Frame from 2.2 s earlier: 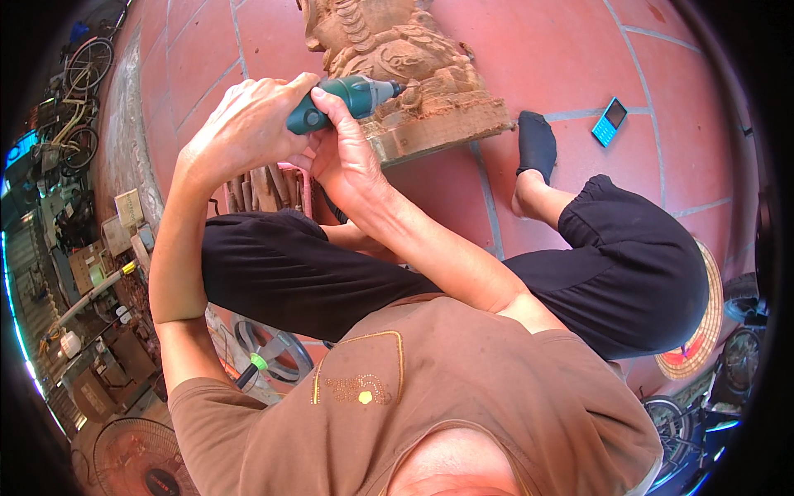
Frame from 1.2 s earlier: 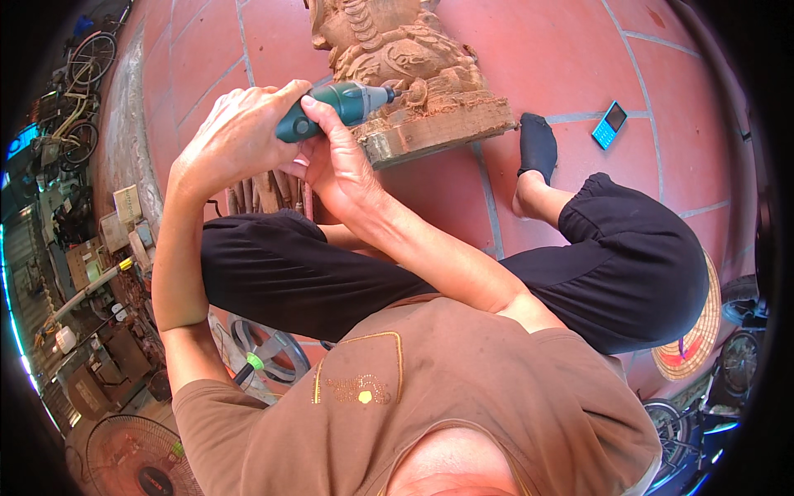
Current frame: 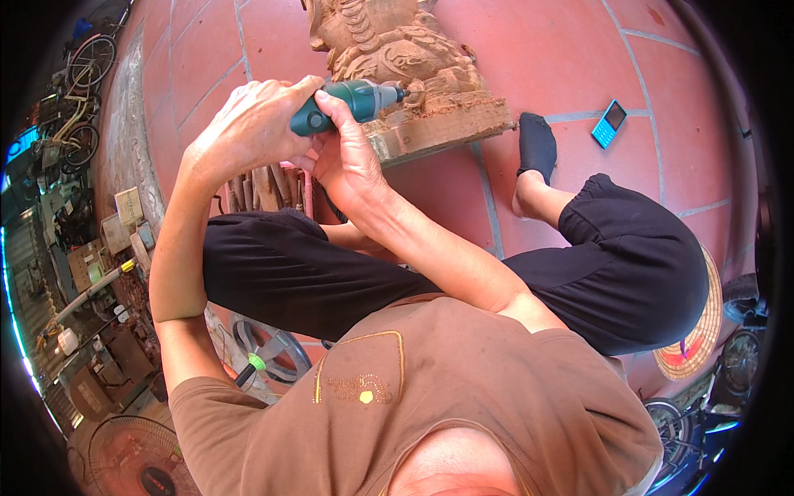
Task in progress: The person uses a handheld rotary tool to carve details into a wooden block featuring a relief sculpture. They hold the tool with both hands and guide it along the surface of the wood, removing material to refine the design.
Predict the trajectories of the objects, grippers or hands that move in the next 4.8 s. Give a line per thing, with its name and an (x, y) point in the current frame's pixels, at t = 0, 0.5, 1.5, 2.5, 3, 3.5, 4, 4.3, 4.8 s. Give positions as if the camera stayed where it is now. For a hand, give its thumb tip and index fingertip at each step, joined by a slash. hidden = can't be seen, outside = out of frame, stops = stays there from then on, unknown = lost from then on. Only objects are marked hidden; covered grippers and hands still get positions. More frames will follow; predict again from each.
green rotary carving tool: (347, 103) (340, 115) (337, 103) (323, 101) (326, 99) (322, 106) (311, 113) (308, 113) (320, 99)
left hand: (303, 138)/(315, 84) (299, 155)/(308, 98) (293, 140)/(303, 88) (288, 139)/(288, 92) (283, 134)/(292, 86) (279, 145)/(288, 95) (268, 149)/(279, 100) (267, 151)/(277, 100) (277, 138)/(286, 86)
right hand: (326, 96)/(310, 100) (317, 109)/(303, 111) (314, 99)/(301, 103) (295, 102)/(289, 104) (304, 94)/(290, 101) (299, 103)/(289, 108) (288, 112)/(279, 115) (285, 113)/(278, 117) (297, 97)/(288, 101)

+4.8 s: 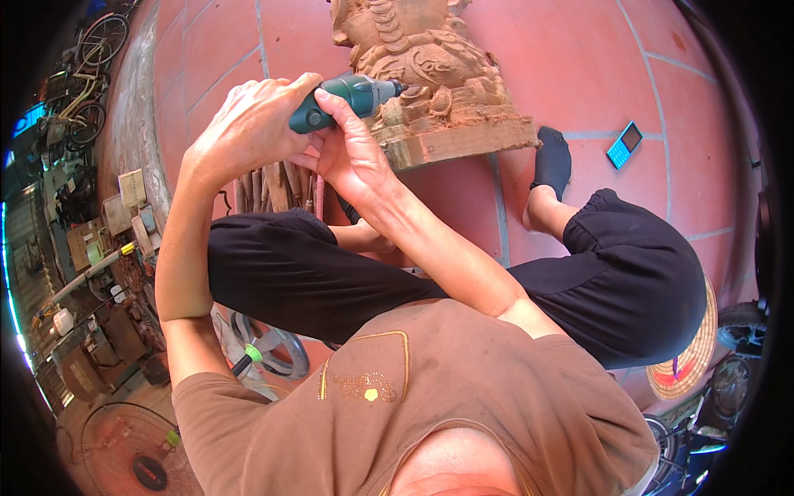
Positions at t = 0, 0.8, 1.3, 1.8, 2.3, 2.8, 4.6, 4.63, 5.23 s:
green rotary carving tool: (346, 98) (336, 104) (331, 107) (334, 70) (341, 67) (343, 66) (339, 75) stops
left hand: (298, 135)/(311, 81) (290, 139)/(303, 88) (291, 142)/(296, 94) (292, 109)/(302, 58) (304, 104)/(308, 54) (304, 102)/(311, 52) (302, 113)/(305, 63) (302, 111)/(305, 65) (301, 117)/(303, 72)
right hand: (324, 94)/(312, 97) (314, 102)/(304, 103) (307, 106)/(298, 108) (312, 70)/(298, 73) (322, 65)/(307, 68) (324, 63)/(310, 67) (319, 73)/(305, 76) (319, 74)/(305, 76) (316, 79)/(303, 82)

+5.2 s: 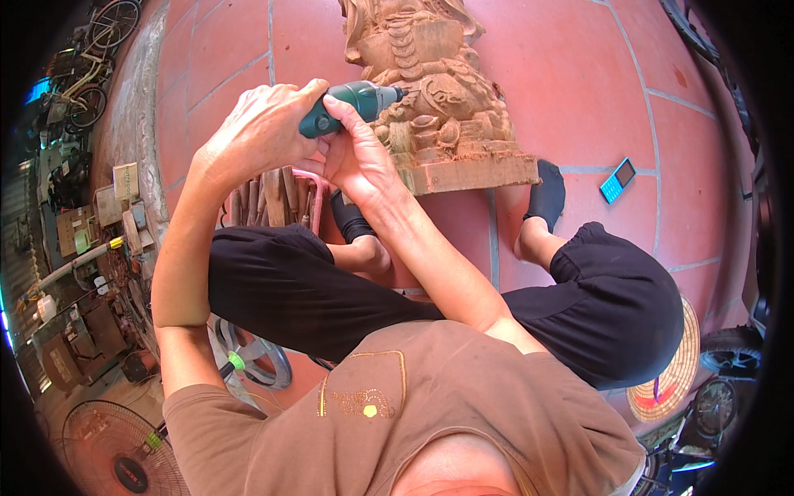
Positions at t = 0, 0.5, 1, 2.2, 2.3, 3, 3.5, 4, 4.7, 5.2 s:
green rotary carving tool: (351, 103) (352, 112) (358, 118) (361, 119) (356, 116) (351, 103) (357, 97) (370, 89) (369, 94) (370, 105)
left hand: (311, 137)/(317, 90) (312, 150)/(320, 94) (314, 156)/(325, 100) (312, 152)/(331, 99) (307, 150)/(325, 96) (302, 137)/(319, 89) (309, 127)/(327, 81) (321, 119)/(335, 74) (322, 127)/(329, 83) (323, 137)/(333, 90)
right hand: (330, 100)/(315, 100) (334, 108)/(316, 110) (337, 117)/(321, 115) (340, 114)/(322, 114) (335, 111)/(319, 111) (325, 104)/(316, 101) (337, 92)/(322, 92) (352, 82)/(337, 80) (348, 86)/(334, 83) (353, 93)/(335, 91)

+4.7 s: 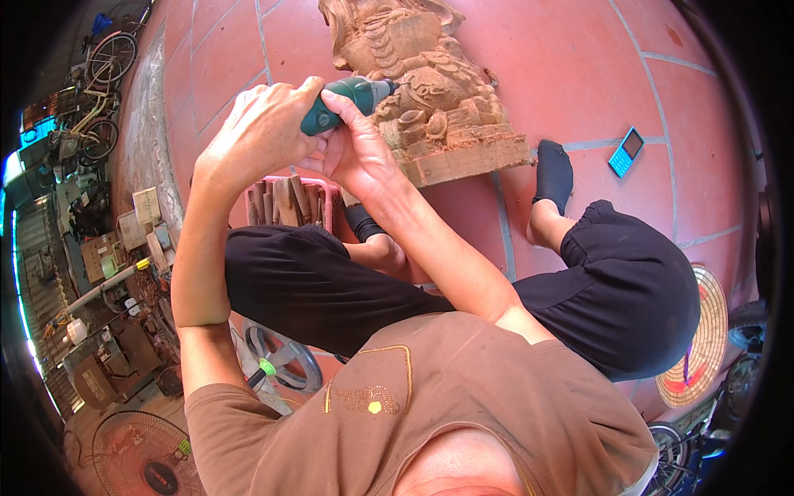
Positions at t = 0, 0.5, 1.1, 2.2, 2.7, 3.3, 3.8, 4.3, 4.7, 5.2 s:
green rotary carving tool: (349, 99) (351, 109) (364, 114) (357, 76) (358, 78) (364, 86) (377, 97) (364, 90) stops
left hand: (310, 136)/(310, 95) (311, 145)/(313, 101) (316, 144)/(332, 96) (296, 99)/(322, 55) (297, 100)/(320, 59) (302, 107)/(326, 70) (318, 112)/(344, 75) (306, 121)/(329, 68) (307, 122)/(323, 71) (313, 116)/(330, 70)
right hand: (326, 95)/(315, 94) (331, 101)/(317, 101) (349, 103)/(327, 105) (345, 62)/(322, 59) (346, 64)/(322, 60) (352, 71)/(320, 68) (366, 80)/(332, 74) (344, 79)/(323, 76) (337, 83)/(320, 79) (342, 80)/(327, 77)

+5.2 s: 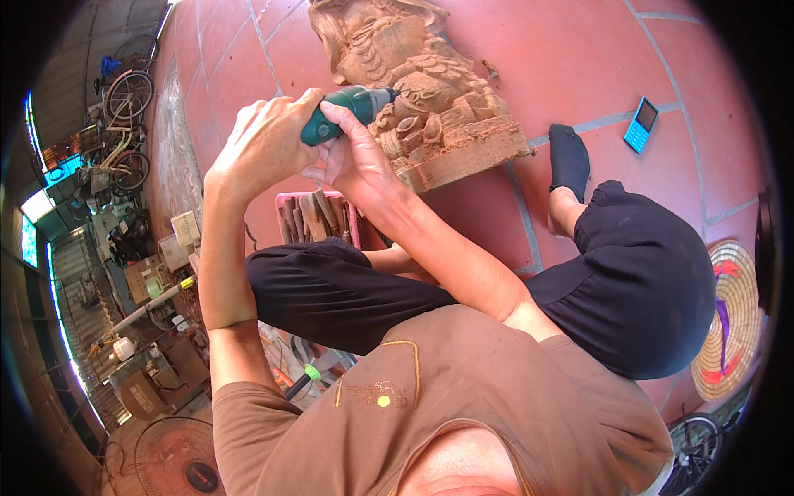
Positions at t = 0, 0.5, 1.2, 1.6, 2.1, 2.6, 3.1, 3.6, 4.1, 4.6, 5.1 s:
left hand: (308, 143)/(317, 98) (305, 149)/(310, 108) (307, 148)/(311, 102) (306, 145)/(309, 106) (305, 148)/(306, 110) (308, 139)/(317, 94) (311, 137)/(323, 90) (310, 141)/(321, 94) (308, 144)/(317, 97) stops

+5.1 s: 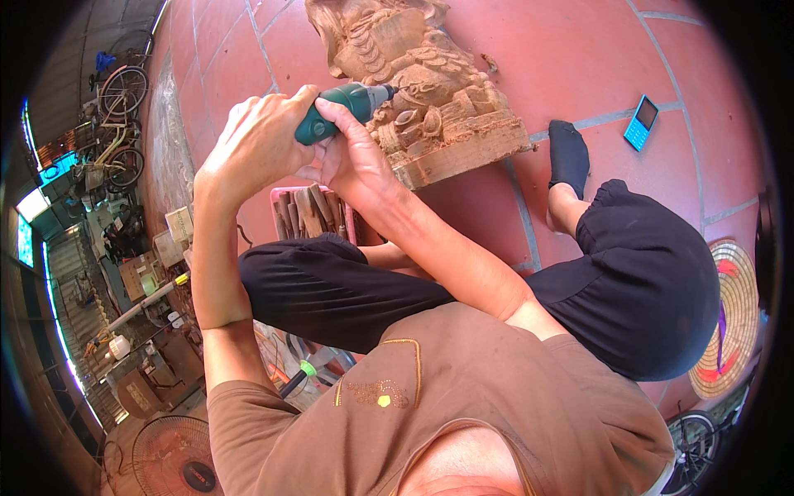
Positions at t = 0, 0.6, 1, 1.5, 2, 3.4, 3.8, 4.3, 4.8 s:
green rotary carving tool: (344, 105) (342, 109) (348, 106) (341, 109) (346, 108) (353, 105) (363, 100) stops
left hand: (304, 142)/(311, 94) (299, 143)/(303, 107) (303, 143)/(312, 94) (299, 147)/(304, 102) (305, 146)/(315, 96) (308, 139)/(317, 94) (314, 130)/(331, 81) (318, 128)/(333, 81) (314, 134)/(329, 86)
right hand: (322, 104)/(309, 103) (322, 105)/(306, 106) (326, 104)/(313, 103) (320, 107)/(305, 106) (328, 105)/(315, 104) (332, 102)/(319, 99) (345, 93)/(328, 90) (347, 90)/(328, 88) (342, 95)/(324, 93)

